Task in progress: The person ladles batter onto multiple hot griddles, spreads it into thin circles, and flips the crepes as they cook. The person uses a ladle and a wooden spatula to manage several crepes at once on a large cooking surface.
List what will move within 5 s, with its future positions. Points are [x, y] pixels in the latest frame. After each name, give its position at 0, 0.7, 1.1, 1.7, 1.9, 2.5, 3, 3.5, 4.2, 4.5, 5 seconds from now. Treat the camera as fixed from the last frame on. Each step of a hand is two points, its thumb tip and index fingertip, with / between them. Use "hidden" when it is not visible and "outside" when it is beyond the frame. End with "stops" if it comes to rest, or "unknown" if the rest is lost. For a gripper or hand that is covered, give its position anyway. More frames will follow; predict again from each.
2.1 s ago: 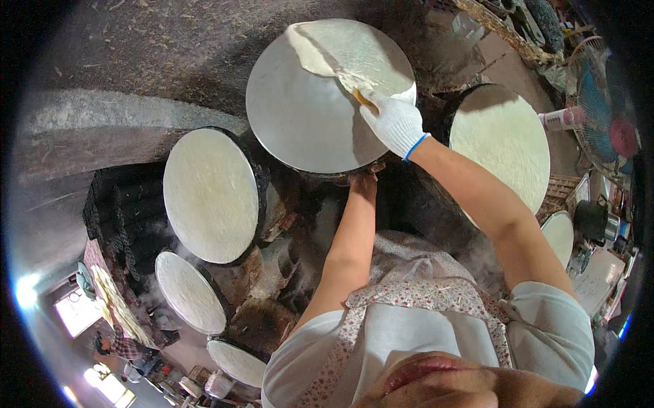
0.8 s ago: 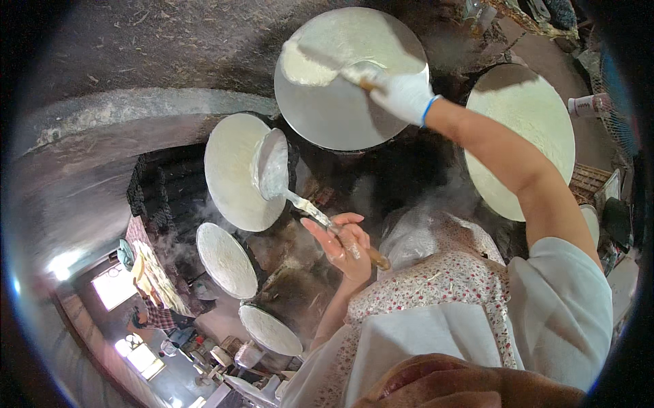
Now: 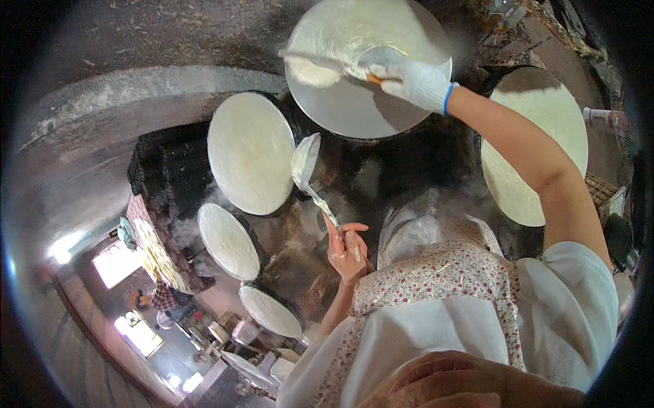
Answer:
metal ladle with wooden handle: [322, 204] [303, 133] [314, 179] [198, 240] [201, 240] [226, 236] [239, 241] [240, 247] [275, 256] [278, 252] [281, 234]
long flat spatula with wrapped handle: [353, 70] [393, 48] [396, 110] [283, 102] [333, 120] [355, 130] [327, 140] [366, 141] [415, 105] [386, 152] [425, 122]
left hand: [348, 231]/[323, 212] [320, 140]/[296, 125] [330, 206]/[309, 183] [228, 256]/[198, 232] [228, 257]/[208, 234] [244, 257]/[225, 234] [260, 260]/[238, 235] [262, 268]/[241, 244] [300, 278]/[274, 256] [306, 277]/[282, 253] [305, 261]/[281, 235]
right hand: [387, 83]/[379, 74] [415, 62]/[408, 48] [439, 130]/[427, 110] [286, 126]/[285, 105] [332, 150]/[335, 126] [347, 164]/[361, 137] [339, 168]/[342, 146] [374, 170]/[375, 153] [420, 137]/[417, 116] [401, 176]/[396, 157] [424, 157]/[436, 134]

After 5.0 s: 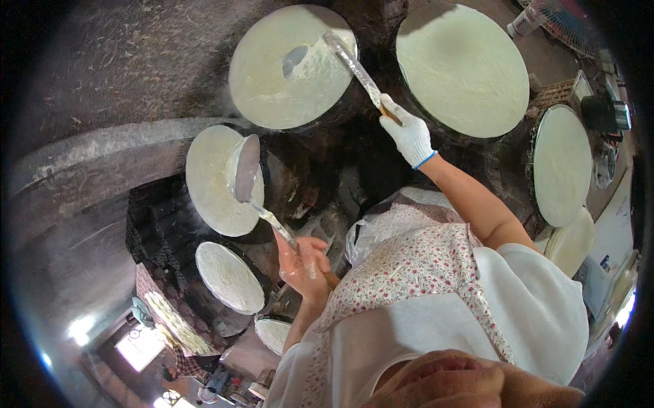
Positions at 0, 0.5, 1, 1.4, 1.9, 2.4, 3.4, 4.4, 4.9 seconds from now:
metal ladle with wooden handle: [272, 219] [261, 223] [252, 225] [253, 213] [262, 129] [259, 150] [300, 266] [317, 302] [321, 300]
long flat spatula with wrapped handle: [370, 88] [351, 52] [324, 89] [336, 74] [343, 91] [335, 94] [331, 167] [327, 306] [335, 303]
left hand: [302, 240]/[272, 222] [290, 244]/[263, 226] [277, 244]/[255, 227] [273, 234]/[256, 214] [257, 128]/[264, 124] [252, 157]/[259, 142] [297, 272]/[301, 260] [318, 312]/[321, 298] [322, 310]/[323, 297]
right hand: [381, 117]/[384, 95] [359, 67]/[359, 57] [342, 110]/[343, 95] [352, 94]/[351, 80] [369, 112]/[368, 97] [352, 110]/[347, 98] [353, 182]/[340, 161] [336, 90]/[331, 92] [319, 52]/[309, 60]

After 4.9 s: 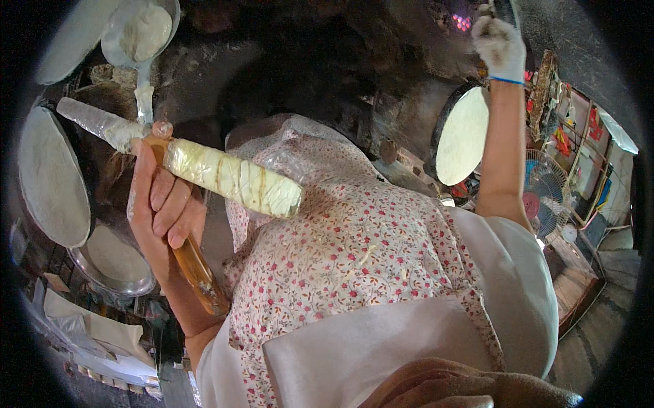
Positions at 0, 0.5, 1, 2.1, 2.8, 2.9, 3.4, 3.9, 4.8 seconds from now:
metal ladle with wooden handle: [148, 122] [143, 122] [142, 135] [93, 281] [124, 306] [130, 306] [127, 309] [120, 308] [104, 311]
long flat spatula with wrapped handle: [169, 151] [166, 155] [162, 170] [107, 288] [138, 312] [143, 311] [138, 313] [135, 315] [119, 320]
large thin round crepe: [53, 175] [53, 175] [53, 175] [53, 175] [53, 175] [53, 185] [36, 222] [36, 118] [103, 55]
left hand: [133, 146]/[161, 118] [132, 152]/[158, 129] [133, 170]/[157, 143] [101, 291]/[99, 287] [138, 320]/[129, 309] [144, 318]/[134, 308] [138, 319]/[128, 310] [132, 321]/[128, 313] [115, 325]/[113, 319]
right hand: [499, 25]/[489, 12] [496, 38]/[490, 12] [410, 36]/[402, 21] [199, 87]/[188, 77] unknown

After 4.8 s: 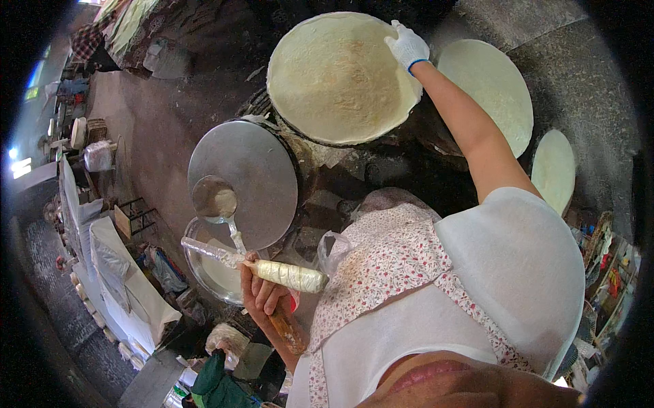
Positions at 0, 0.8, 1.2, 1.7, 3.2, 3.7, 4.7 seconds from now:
metal ladle with wooden handle: [241, 248] [242, 249] [247, 239] [314, 259] [266, 251] [229, 236] [136, 318]
long flat spatula with wrapped handle: [250, 265] [250, 265] [248, 257] [296, 265] [257, 250] [233, 221] [149, 290]
large thin round crepe: [344, 79] [348, 77] [422, 133] [432, 375] hidden hidden hidden
large thin round crepe: hidden [349, 79] [420, 141] [429, 378] hidden hidden hidden
left hand: [237, 267]/[248, 259] [236, 266]/[249, 257] [237, 254]/[250, 252] [291, 258]/[305, 269] [260, 257]/[275, 256] [235, 242]/[225, 236] [130, 318]/[139, 330]
right hand: [385, 37]/[392, 21] [387, 32]/[387, 31] [526, 177]/[524, 159] outside [293, 288]/[286, 253] [251, 229]/[246, 215] [185, 293]/[161, 288]

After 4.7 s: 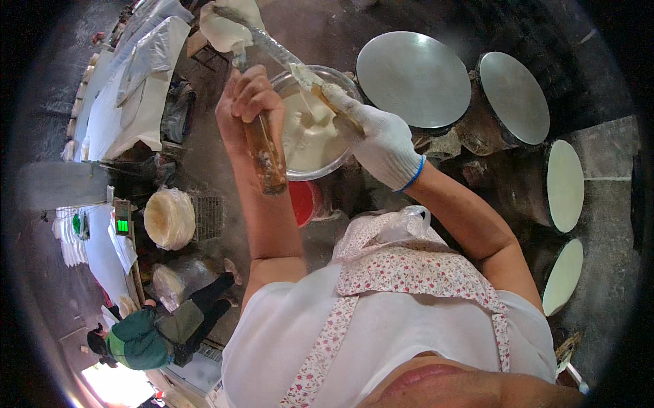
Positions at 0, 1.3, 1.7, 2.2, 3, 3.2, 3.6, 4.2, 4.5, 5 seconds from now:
metal ladle with wooden handle: [245, 76] [488, 87] [527, 135] [519, 131] [504, 106] [534, 65] [491, 107] [503, 97] [492, 99] [485, 139]
long flat spatula with wrapped handle: [307, 80] [536, 172] [545, 196] [525, 192] [524, 147] [529, 161] [523, 145] [530, 147] [531, 142] [516, 123]
left hand: [232, 70]/[231, 87] [482, 83]/[478, 88] [528, 135]/[529, 132] [510, 137]/[522, 132] [504, 107]/[508, 93] [558, 63]/[557, 54] [493, 106]/[495, 95] [505, 103]/[502, 91] [497, 113]/[489, 94] [487, 148]/[479, 130]
right hand: [340, 124]/[326, 93] [523, 197]/[532, 179] [533, 214]/[539, 203] [512, 207]/[521, 202] [514, 161]/[519, 160] [520, 167]/[527, 164] [517, 158]/[523, 154] [519, 155]/[524, 150] [524, 155]/[528, 147] [516, 147]/[518, 136]

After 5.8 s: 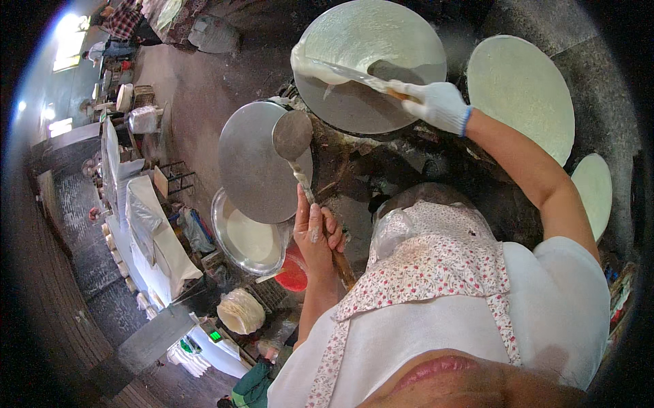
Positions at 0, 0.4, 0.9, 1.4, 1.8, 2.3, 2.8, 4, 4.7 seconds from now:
metal ladle with wooden handle: [308, 192] [306, 190] [290, 167] [320, 139] [371, 133] [229, 203] [228, 223] [267, 217] [286, 201]
long flat spatula with wrapped handle: [373, 83] [377, 78] [367, 45] [383, 75] [455, 86] [339, 119] [369, 125] [429, 118] [418, 122]
left hand: [314, 203]/[300, 183] [309, 210]/[294, 185] [300, 173]/[283, 158] [335, 153]/[316, 135] [379, 159]/[368, 132] [239, 225]/[224, 190] [231, 239]/[235, 211] [272, 237]/[277, 211] [290, 221]/[295, 195]
right hand: [408, 95]/[396, 74] [410, 89]/[399, 72] [396, 64]/[386, 51] [428, 84]/[413, 71] [482, 120]/[474, 95] [346, 137]/[347, 117] [368, 144]/[368, 123] [431, 148]/[429, 126] [428, 150]/[431, 128]

